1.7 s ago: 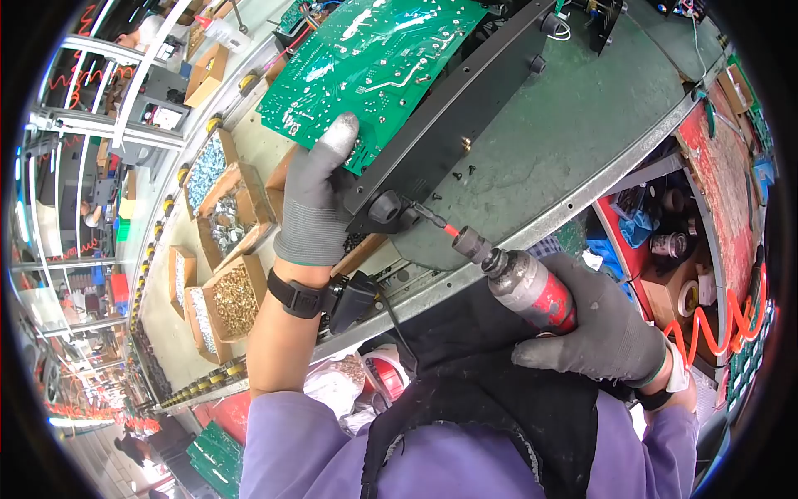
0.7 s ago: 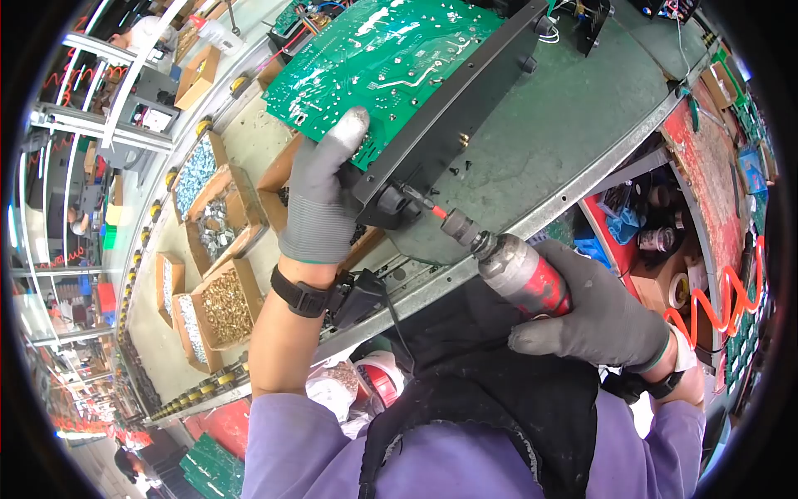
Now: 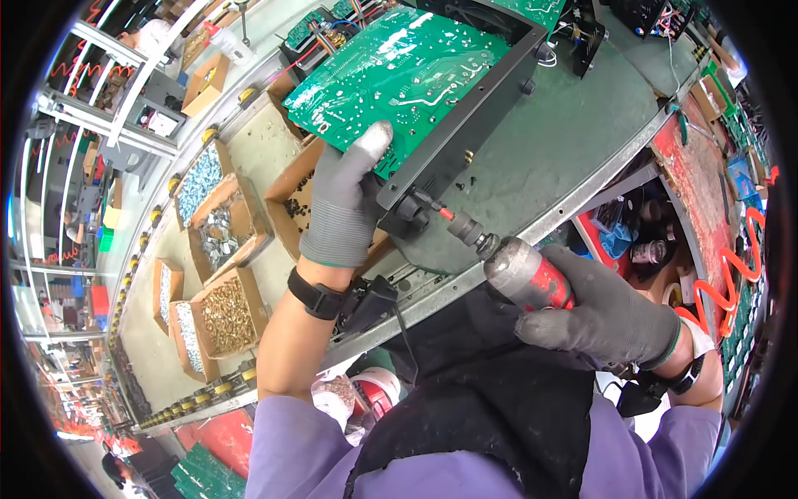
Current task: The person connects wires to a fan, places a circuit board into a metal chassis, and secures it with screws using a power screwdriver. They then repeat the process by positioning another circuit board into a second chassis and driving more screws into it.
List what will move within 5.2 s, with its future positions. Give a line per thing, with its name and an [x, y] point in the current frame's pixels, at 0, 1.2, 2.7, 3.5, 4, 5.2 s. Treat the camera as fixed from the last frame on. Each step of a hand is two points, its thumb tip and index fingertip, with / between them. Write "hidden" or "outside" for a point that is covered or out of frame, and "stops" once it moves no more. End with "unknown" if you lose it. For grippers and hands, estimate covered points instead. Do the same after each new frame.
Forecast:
red and silver power screwdriver: [524, 273] [518, 301] [630, 148] [611, 123] [614, 115] [592, 205]
black fan chassis with green circuit board: [421, 100] [408, 105] [405, 121] [407, 121] [403, 124] [425, 91]
left hand: [374, 123]/[384, 106] [405, 276]/[408, 258] outside/[406, 24] outside outside [505, 175]/[511, 171]
right hand: [519, 329]/[516, 282] [529, 363]/[525, 291] [658, 173]/[617, 165] [628, 145]/[606, 140] [626, 141]/[612, 124] [605, 255]/[597, 193]

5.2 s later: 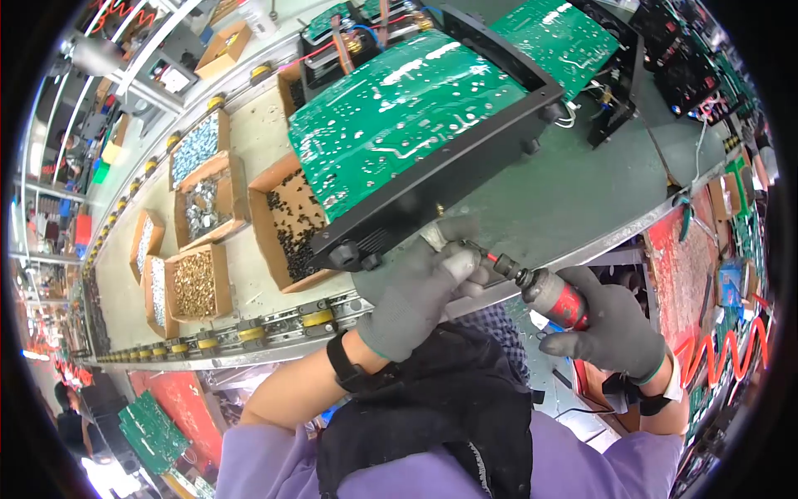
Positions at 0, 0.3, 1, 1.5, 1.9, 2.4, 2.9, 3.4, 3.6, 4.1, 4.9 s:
red and silver power screwdriver: [549, 296] [568, 305] [574, 293] [581, 288] [580, 288] [630, 276] [664, 227] [660, 158] [666, 145] [649, 138] [637, 176]
black chassis with green circuit board and white wires: [571, 52] [571, 52] [571, 52] [571, 52] [571, 52] [571, 52] [571, 52] [571, 52] [562, 45] [555, 44] [576, 50]
left hand: [466, 247]/[478, 239] [494, 226]/[505, 235] [534, 192]/[536, 205] [545, 178]/[542, 189] [550, 175]/[551, 182] [557, 236]/[566, 192] [526, 253]/[543, 203] [552, 114]/[529, 95] [515, 56]/[512, 64] [532, 53]/[509, 49] [566, 57]/[541, 51]
right hand: [541, 350]/[560, 282] [555, 358]/[576, 290] [567, 340]/[578, 281] [575, 332]/[582, 284] [576, 326]/[579, 283] [630, 313]/[614, 280] [676, 257]/[644, 223] [678, 167]/[643, 165] [683, 156]/[650, 152] [667, 145]/[637, 144] [650, 205]/[629, 169]

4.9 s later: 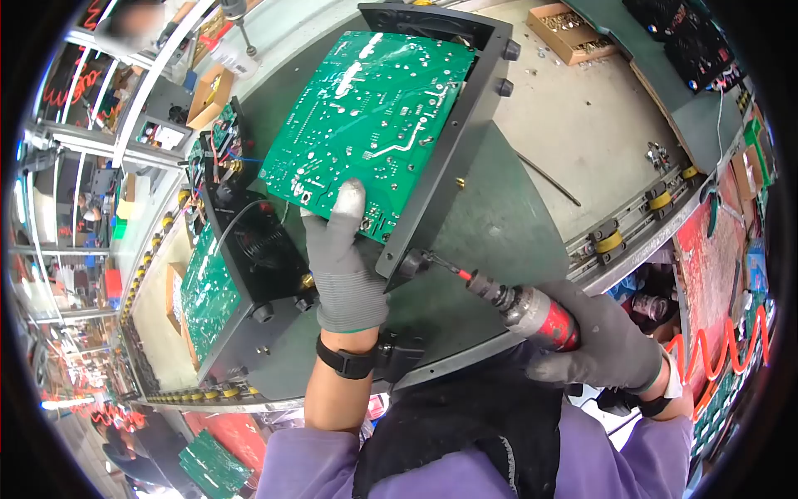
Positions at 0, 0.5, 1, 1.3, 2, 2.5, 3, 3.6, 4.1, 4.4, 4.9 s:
red and silver power screwdriver: [536, 316] [530, 316] [529, 315] [532, 318] [524, 309] [540, 319] [465, 373] [478, 353] [486, 348] [499, 344] [636, 233]
left hand: [353, 183]/[348, 157] [356, 186]/[342, 160] [349, 191]/[344, 164] [353, 189]/[336, 163] [350, 186]/[345, 160] [310, 241]/[334, 209] [273, 348]/[272, 354] [343, 349]/[341, 333] [355, 331]/[352, 307] [360, 325]/[350, 296] [288, 5]/[295, 29]
right hand: [529, 379]/[530, 298] [523, 380]/[529, 293] [521, 380]/[530, 295] [520, 382]/[530, 300] [515, 369]/[532, 286] [520, 401]/[550, 282] [448, 440]/[484, 333] [493, 389]/[468, 327] [488, 398]/[485, 315] [496, 394]/[496, 315] [672, 323]/[613, 215]

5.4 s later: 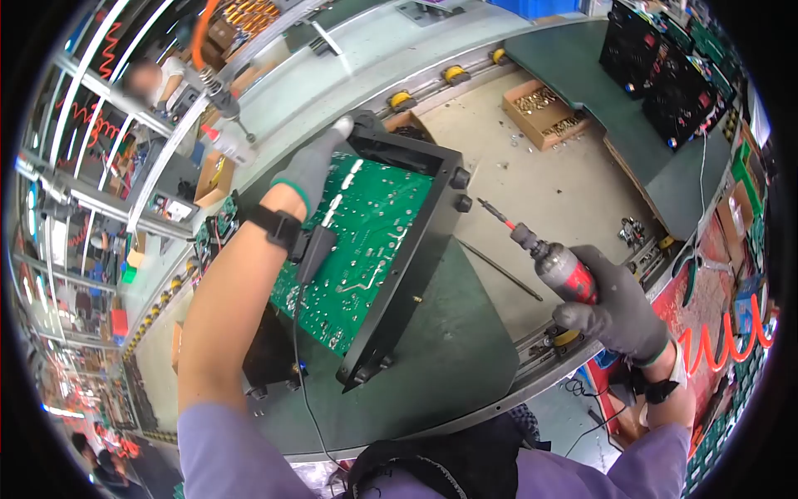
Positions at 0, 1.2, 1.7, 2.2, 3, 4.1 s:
red and silver power screwdriver: [562, 273] [548, 224] [551, 224] [550, 220] [553, 213] hidden
black chassis with green circuit board and white wires: [372, 249] [369, 247] [370, 245] [374, 246] [376, 243] [336, 261]
left hand: [347, 121]/[346, 132] [346, 120]/[347, 142] [347, 121]/[346, 135] [343, 124]/[345, 141] [343, 120]/[353, 137] [359, 398]/[330, 361]
right hand: [552, 318]/[564, 263] [547, 265]/[561, 205] [545, 272]/[562, 202] [547, 270]/[562, 201] [558, 251]/[565, 186] [610, 243]/[631, 194]

